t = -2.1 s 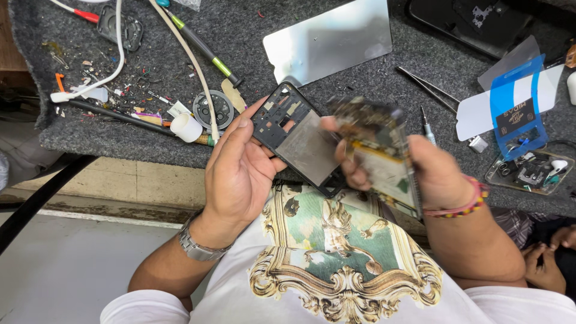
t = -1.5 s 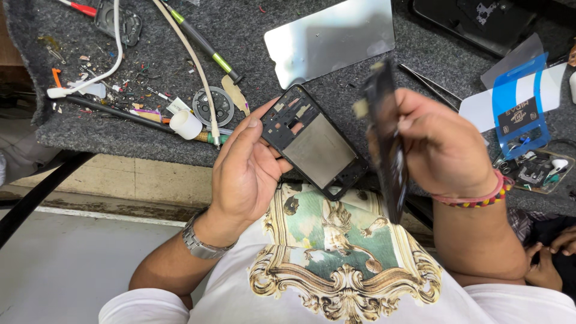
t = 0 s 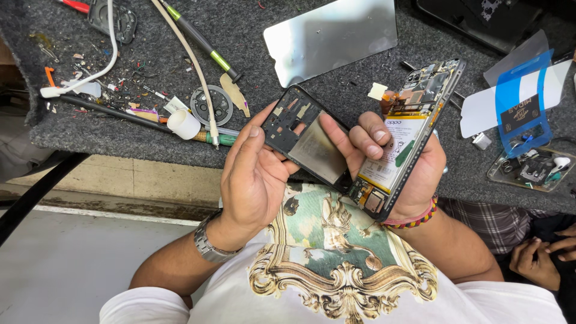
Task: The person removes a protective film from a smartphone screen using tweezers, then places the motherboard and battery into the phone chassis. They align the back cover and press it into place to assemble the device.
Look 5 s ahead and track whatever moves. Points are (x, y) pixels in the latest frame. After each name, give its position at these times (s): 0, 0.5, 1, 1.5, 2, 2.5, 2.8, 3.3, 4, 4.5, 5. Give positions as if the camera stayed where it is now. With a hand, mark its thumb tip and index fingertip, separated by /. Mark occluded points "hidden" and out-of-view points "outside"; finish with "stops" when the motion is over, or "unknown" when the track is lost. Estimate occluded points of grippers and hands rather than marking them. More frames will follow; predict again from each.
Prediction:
phone body with Crown LCD screen: (410, 138) (413, 139) (416, 99) (386, 85) stops
right hand: (416, 110)/(386, 103) (417, 111)/(390, 101) (432, 92)/(427, 63) (387, 97)/(394, 76) (330, 117)/(336, 114) (330, 117)/(336, 117) (330, 118)/(337, 115) (330, 117)/(332, 111) (330, 118)/(334, 113) (329, 122)/(336, 117) (331, 119)/(341, 117)

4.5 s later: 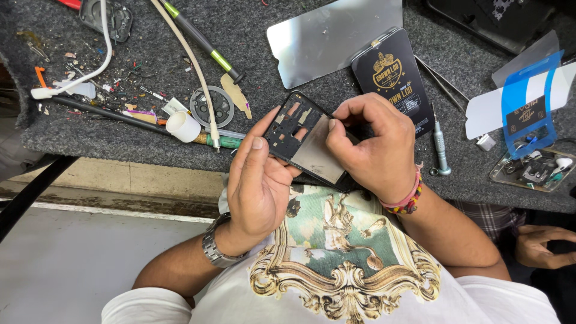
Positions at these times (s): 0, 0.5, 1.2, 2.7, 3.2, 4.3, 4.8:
black phone midframe with metal plate: (314, 141) (316, 142) (316, 138) (316, 137) (320, 135) (317, 114) (315, 126)
phone body with Crown LCD screen: (393, 84) (393, 84) (393, 84) (393, 84) (391, 90) (319, 164) (319, 148)
right hand: (334, 121)/(341, 116) (336, 117)/(347, 115) (338, 117)/(341, 107) (370, 129)/(377, 121) (394, 110)/(426, 77) (345, 167)/(328, 138) (348, 154)/(340, 121)

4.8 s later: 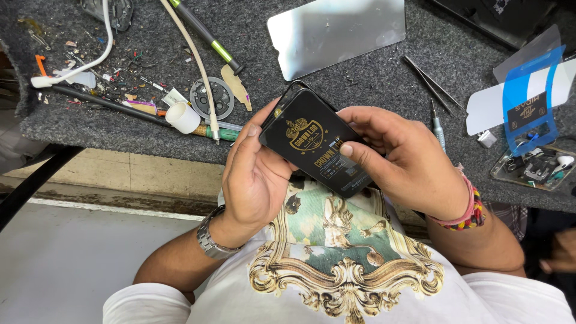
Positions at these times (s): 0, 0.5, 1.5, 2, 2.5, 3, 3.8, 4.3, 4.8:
black phone midframe with metal plate: (313, 121) (315, 126) (324, 151) (325, 166) (321, 181) hidden hidden hidden hidden
phone body with Crown LCD screen: (317, 142) (319, 139) (325, 162) (324, 174) (322, 184) (326, 166) (324, 150) (357, 144) (372, 105)
left hand: (251, 128)/(283, 102) (249, 127)/(281, 98) (297, 154)/(306, 127) (308, 162)/(316, 142) (294, 186)/(302, 170) (281, 149)/(306, 119) (260, 122)/(292, 81) (334, 184)/(345, 103) (345, 153)/(364, 76)
right hand: (346, 149)/(338, 116) (344, 147)/(340, 111) (340, 161)/(336, 142) (333, 178)/(333, 160) (327, 202)/(331, 175) (341, 158)/(327, 151) (368, 151)/(347, 129) (388, 122)/(364, 107) (399, 122)/(448, 132)

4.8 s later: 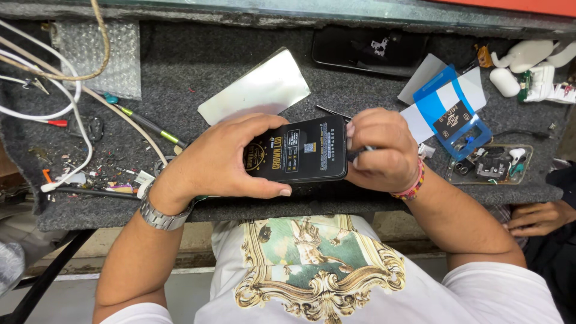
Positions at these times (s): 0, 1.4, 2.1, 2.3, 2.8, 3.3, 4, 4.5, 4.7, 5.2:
phone body with Crown LCD screen: (292, 151) (274, 128) (291, 139) (294, 115) (296, 103) (297, 103) (298, 100) stops
left hand: (284, 194)/(287, 128) (280, 164)/(267, 102) (284, 171)/(281, 93) (265, 126)/(217, 36) (289, 136)/(289, 102) (290, 135)/(282, 92) (298, 143)/(297, 102) (312, 144)/(305, 98) (306, 133)/(291, 90) (300, 121)/(292, 89)
right hand: (330, 156)/(359, 160) (320, 161)/(332, 145) (317, 171)/(317, 112) (320, 159)/(329, 101) (311, 149)/(333, 95) (311, 150)/(334, 98) (312, 148)/(333, 100) (319, 152)/(332, 104) (315, 151)/(327, 105) (315, 142)/(329, 100)

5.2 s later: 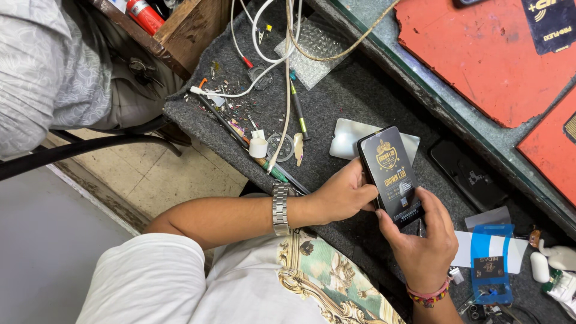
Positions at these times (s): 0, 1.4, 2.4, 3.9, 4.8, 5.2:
phone body with Crown LCD screen: (392, 177) (387, 186) (389, 188) (384, 190) (359, 230) (362, 234)
left hand: (377, 189)/(385, 164) (371, 207)/(382, 189) (370, 208)/(383, 189) (370, 209)/(383, 187) (363, 265)/(373, 207) (373, 268)/(380, 209)
right hand: (382, 212)/(421, 190) (373, 229)/(408, 189) (382, 228)/(414, 188) (371, 231)/(413, 184) (392, 235)/(415, 249) (400, 242)/(415, 264)

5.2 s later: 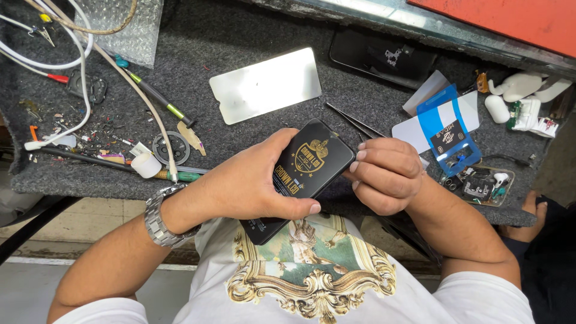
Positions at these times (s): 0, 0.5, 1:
phone body with Crown LCD screen: (295, 180) (296, 176) (289, 159)
left hand: (313, 212)/(307, 141) (314, 209)/(304, 137) (289, 157)/(305, 116)
right hand: (339, 164)/(357, 180) (338, 161)/(362, 168) (340, 139)/(344, 141)

